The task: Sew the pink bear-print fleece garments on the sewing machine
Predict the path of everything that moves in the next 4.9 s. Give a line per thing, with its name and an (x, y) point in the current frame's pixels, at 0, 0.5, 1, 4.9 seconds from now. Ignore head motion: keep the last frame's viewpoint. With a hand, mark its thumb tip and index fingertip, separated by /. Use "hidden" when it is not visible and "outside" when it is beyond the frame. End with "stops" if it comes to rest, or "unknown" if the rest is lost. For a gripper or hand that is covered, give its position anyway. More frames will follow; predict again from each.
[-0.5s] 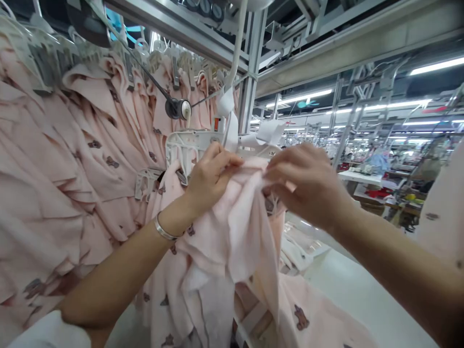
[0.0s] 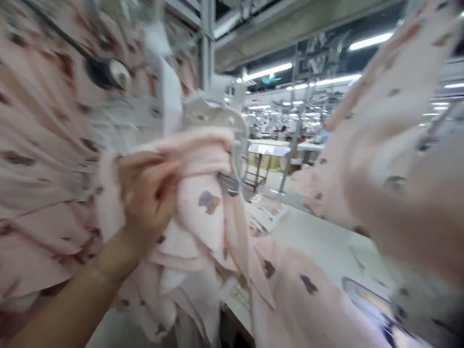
pink bear-print fleece garment: (297, 290) (284, 314) (320, 314) (289, 295)
left hand: (180, 184)/(182, 171) outside/(321, 322) outside outside

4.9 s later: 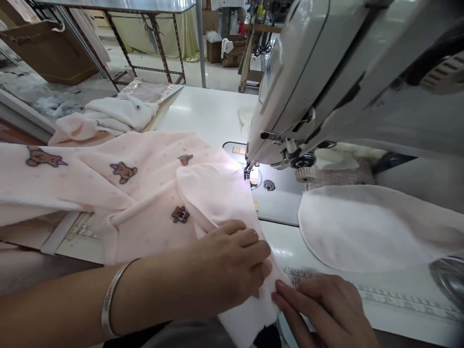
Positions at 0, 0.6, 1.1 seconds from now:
pale pink pocket piece: (228, 232) (230, 237) (216, 219)
left hand: (264, 287)/(264, 267) (262, 258)/(263, 230) (231, 206)/(239, 181)
right hand: (288, 295)/(282, 287) (299, 294)/(282, 281) unknown

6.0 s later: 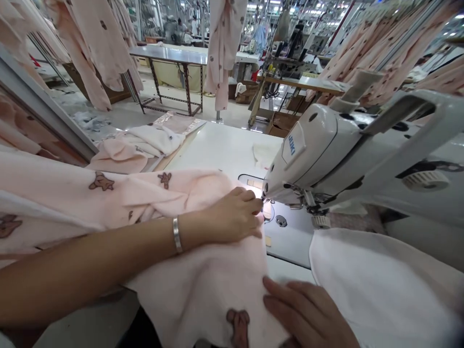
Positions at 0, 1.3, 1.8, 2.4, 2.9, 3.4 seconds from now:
pink bear-print fleece garment: (185, 217) (180, 222) (176, 195) (174, 176) (176, 235) (163, 248)
left hand: (263, 231)/(258, 220) outside/(262, 301) (252, 249)/(253, 238) (257, 213)/(249, 187) (254, 244)/(249, 217) (235, 258)/(234, 260)
right hand: (282, 322)/(268, 302) (275, 339)/(267, 329) (268, 264)/(258, 257) (269, 231)/(258, 222) unknown

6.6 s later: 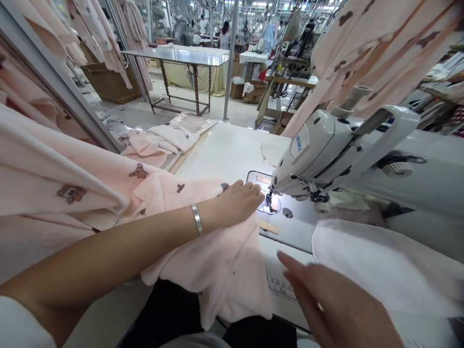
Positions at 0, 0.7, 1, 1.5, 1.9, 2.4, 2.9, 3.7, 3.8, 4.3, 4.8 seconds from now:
pink bear-print fleece garment: (188, 222) (187, 221) (193, 211) (199, 210) (200, 207) (199, 208) (196, 208) (196, 212) (198, 211) (195, 213) (195, 215)
left hand: (247, 200)/(252, 205) (261, 252)/(262, 225) (266, 229)/(267, 209) (254, 227)/(254, 234) (258, 224)/(265, 227) (265, 230)/(257, 225) (262, 231)/(258, 232) (267, 219)/(263, 212) (268, 216)/(262, 212) (262, 214)/(257, 206) (259, 218)/(256, 215)

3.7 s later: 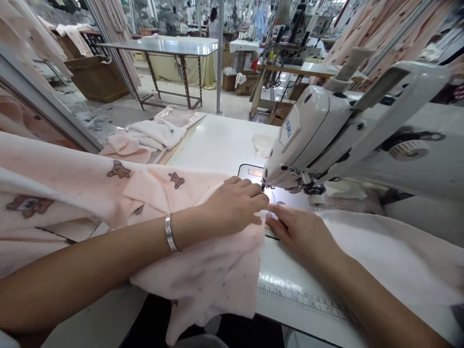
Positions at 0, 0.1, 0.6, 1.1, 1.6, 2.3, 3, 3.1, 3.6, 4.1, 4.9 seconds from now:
pink bear-print fleece garment: (181, 213) (182, 211) (181, 214) (177, 217) (184, 219) (185, 252) (173, 238) (172, 238) (161, 235) (181, 237) (186, 233)
left hand: (258, 215)/(254, 208) (259, 213)/(253, 208) (253, 210)/(247, 202) (248, 216)/(246, 212) (259, 267)/(230, 267) (294, 241)/(264, 239) (257, 245)/(265, 246) (256, 249)/(265, 240) (241, 259)/(241, 262) (244, 193)/(246, 197) (183, 186)/(170, 190)
right hand: (270, 216)/(265, 210) (271, 216)/(270, 223) (267, 218)/(262, 183) (261, 227)/(263, 232) (253, 219)/(263, 235) (258, 280)/(268, 292) (270, 333)/(253, 254) (275, 325)/(250, 266) (263, 312)/(253, 288) unknown

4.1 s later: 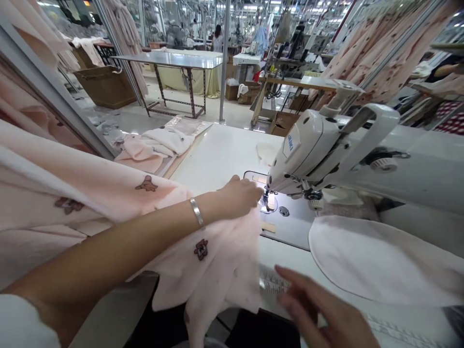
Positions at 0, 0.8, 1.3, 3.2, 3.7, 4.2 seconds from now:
pink bear-print fleece garment: (192, 237) (198, 232) (196, 222) (200, 213) (205, 205) (203, 200)
left hand: (250, 198)/(252, 202) (196, 190)/(184, 193) (248, 191)/(242, 190) (255, 226)/(254, 234) (264, 220)/(258, 220) (260, 193)/(258, 199)

